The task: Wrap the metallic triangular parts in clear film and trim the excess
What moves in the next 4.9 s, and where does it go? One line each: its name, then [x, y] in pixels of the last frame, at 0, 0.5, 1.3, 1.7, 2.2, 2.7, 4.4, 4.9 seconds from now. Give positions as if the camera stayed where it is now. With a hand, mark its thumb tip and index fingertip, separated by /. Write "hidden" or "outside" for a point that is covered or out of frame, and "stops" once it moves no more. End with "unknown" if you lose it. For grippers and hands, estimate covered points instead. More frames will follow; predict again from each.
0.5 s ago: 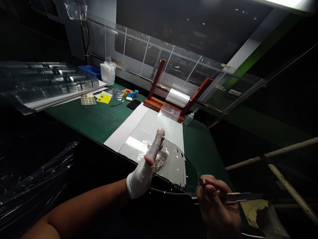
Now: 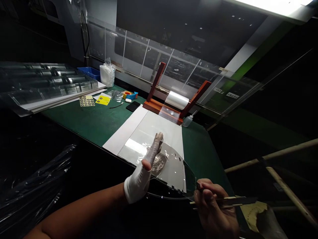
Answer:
curved tinted triangular part: [174, 173] [173, 168] [175, 170] [174, 174] [180, 189] [185, 197] [172, 193] [167, 183]
utility knife: [230, 201] [227, 198] [223, 198] [231, 208] [224, 213] [247, 222] [245, 216] [195, 190]
right hand: [205, 188]/[203, 187] [205, 188]/[205, 187] [205, 189]/[202, 187] [206, 196]/[203, 195] [201, 205]/[202, 206] [210, 214]/[214, 213] [250, 203]/[241, 204] [173, 235]/[187, 184]

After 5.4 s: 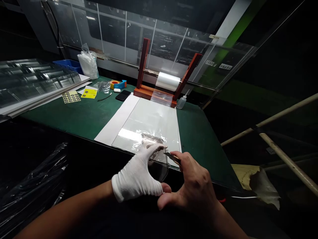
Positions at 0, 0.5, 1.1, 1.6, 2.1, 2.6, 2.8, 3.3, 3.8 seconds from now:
curved tinted triangular part: [159, 167] [158, 166] [159, 166] [155, 161] [161, 164] [165, 160] [180, 158] [244, 157] outside
utility knife: [174, 159] [174, 159] [175, 161] [180, 158] [194, 181] [218, 203] [214, 215] [220, 206] hidden
red air blow gun: [222, 200] [222, 200] [222, 200] [222, 200] [222, 200] [222, 200] [222, 200] [226, 199] [202, 208]
left hand: [171, 192]/[166, 146] [170, 190]/[168, 147] [172, 187]/[168, 146] [169, 182]/[164, 142] [166, 178]/[166, 142] [165, 169]/[167, 141] [176, 165]/[174, 136] [211, 155]/[215, 125] [273, 172]/[243, 133]
right hand: [154, 195]/[172, 156] [155, 193]/[173, 161] [160, 193]/[178, 173] [163, 189]/[175, 159] [179, 180]/[177, 161] [208, 188]/[203, 187] [214, 193]/[214, 202] [217, 193]/[216, 197] [196, 202]/[193, 202]

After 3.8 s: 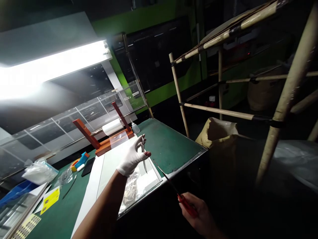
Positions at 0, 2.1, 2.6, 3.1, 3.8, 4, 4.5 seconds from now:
curved tinted triangular part: [143, 151] [118, 213] [123, 165] [121, 170] stops
utility knife: hidden [117, 210] hidden hidden [122, 173] [119, 178] [125, 176]
roll of clear film: [112, 127] [112, 127] [112, 127] [111, 129] [109, 133] stops
left hand: [152, 150]/[145, 134] outside/[110, 194] [126, 222]/[120, 203] [121, 224]/[116, 207] [113, 193]/[113, 181] stops
right hand: [180, 204]/[181, 207] [108, 226]/[116, 198] [116, 160]/[122, 158] unknown

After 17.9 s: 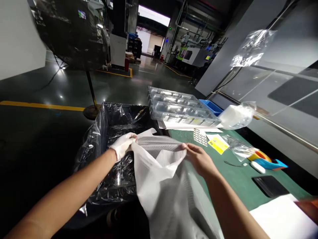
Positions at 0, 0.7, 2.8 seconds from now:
white foam sheet: [169, 186] [155, 188] [103, 216]
left hand: [139, 140]/[136, 139] [152, 141]/[150, 138] [124, 135]/[123, 137]
right hand: [179, 144]/[180, 153] [157, 136]/[162, 144] unknown

